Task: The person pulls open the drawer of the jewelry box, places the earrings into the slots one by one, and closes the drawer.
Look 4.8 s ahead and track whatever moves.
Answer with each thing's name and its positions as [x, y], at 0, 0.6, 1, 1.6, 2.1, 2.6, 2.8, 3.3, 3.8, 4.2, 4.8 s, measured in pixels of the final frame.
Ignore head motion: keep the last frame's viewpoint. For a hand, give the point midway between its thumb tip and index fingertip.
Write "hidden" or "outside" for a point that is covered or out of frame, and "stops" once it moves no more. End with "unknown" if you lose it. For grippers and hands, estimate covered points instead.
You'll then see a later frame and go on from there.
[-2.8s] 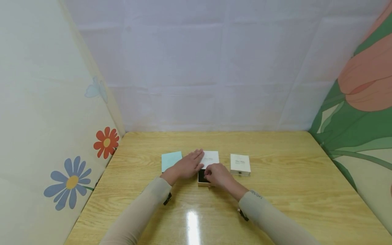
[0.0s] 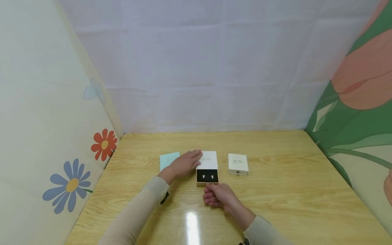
right hand: [207, 191] [206, 190] [207, 189] [206, 184] [206, 182] [206, 178] [206, 178] [206, 176] [206, 176] [205, 176] [209, 175]

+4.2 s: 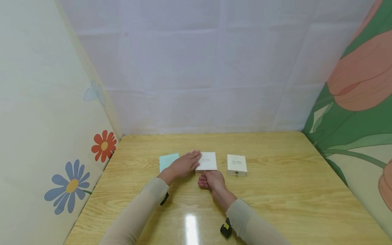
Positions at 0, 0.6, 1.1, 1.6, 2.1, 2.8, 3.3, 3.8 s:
right hand: [204, 176] [209, 176] [221, 173] [232, 176] [238, 177] stops

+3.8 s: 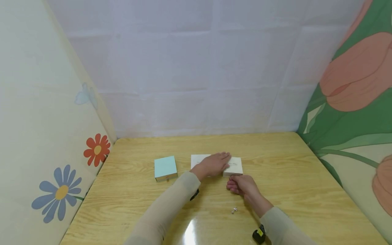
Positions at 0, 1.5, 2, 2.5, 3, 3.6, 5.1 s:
right hand: [234, 180] [235, 186] [235, 188] [235, 190] [235, 192] [235, 193] [239, 206]

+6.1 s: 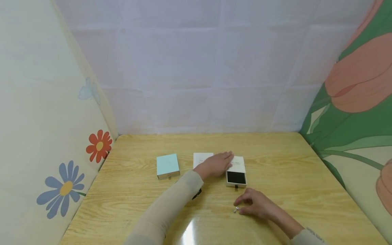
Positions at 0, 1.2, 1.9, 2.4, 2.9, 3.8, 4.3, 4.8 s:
small pearl stud earring: [238, 208] [239, 202] [239, 187] [242, 180] [242, 178] [241, 178] stops
right hand: [241, 212] [242, 206] [243, 190] [245, 182] [246, 180] [244, 181] stops

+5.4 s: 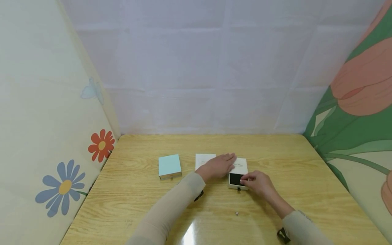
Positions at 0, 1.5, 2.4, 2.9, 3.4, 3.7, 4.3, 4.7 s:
right hand: [245, 184] [245, 183] [247, 181] [242, 191] [240, 200] [239, 207] [239, 212] [238, 213]

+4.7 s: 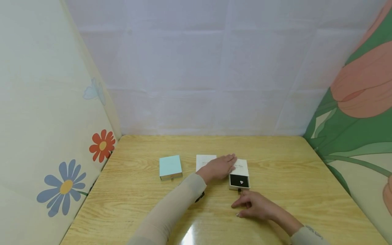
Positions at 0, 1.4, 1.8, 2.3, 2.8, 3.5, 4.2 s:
small pearl stud earring: [237, 214] [237, 209] [236, 205] [236, 203] [234, 200] [235, 198] [236, 190]
right hand: [238, 214] [241, 214] [239, 210] [238, 207] [238, 204] [238, 201] [239, 193]

